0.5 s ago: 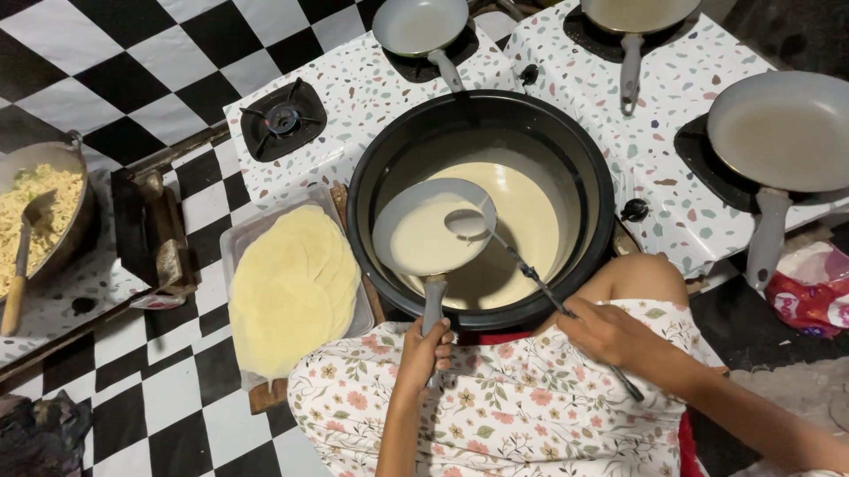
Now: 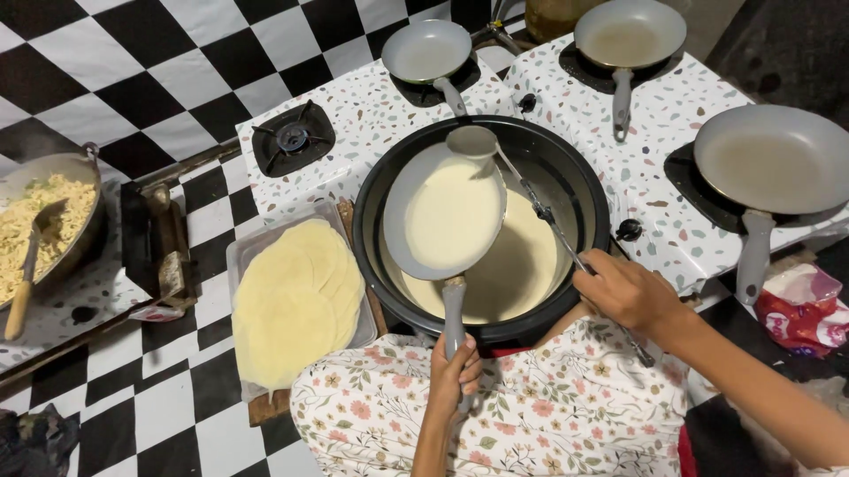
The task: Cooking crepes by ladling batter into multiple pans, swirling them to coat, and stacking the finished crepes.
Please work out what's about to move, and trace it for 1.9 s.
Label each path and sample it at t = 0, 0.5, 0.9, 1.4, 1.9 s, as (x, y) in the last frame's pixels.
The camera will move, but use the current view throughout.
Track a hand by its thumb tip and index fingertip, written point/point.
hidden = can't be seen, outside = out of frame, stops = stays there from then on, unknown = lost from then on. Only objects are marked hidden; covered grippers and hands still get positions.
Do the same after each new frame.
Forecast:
gray frying pan with batter: (444, 212) (396, 102) (298, 128) (285, 108) (292, 106)
long-handled metal ladle: (541, 212) (507, 129) (519, 261) (507, 259) (505, 253)
left hand: (472, 341)/(470, 341) (440, 257)/(435, 259) (333, 198)/(333, 199) (312, 161)/(315, 164) (426, 86)/(444, 93)
right hand: (584, 281)/(591, 283) (575, 190)/(575, 216) (575, 292)/(560, 301) (541, 295)/(539, 305) (534, 295)/(526, 299)

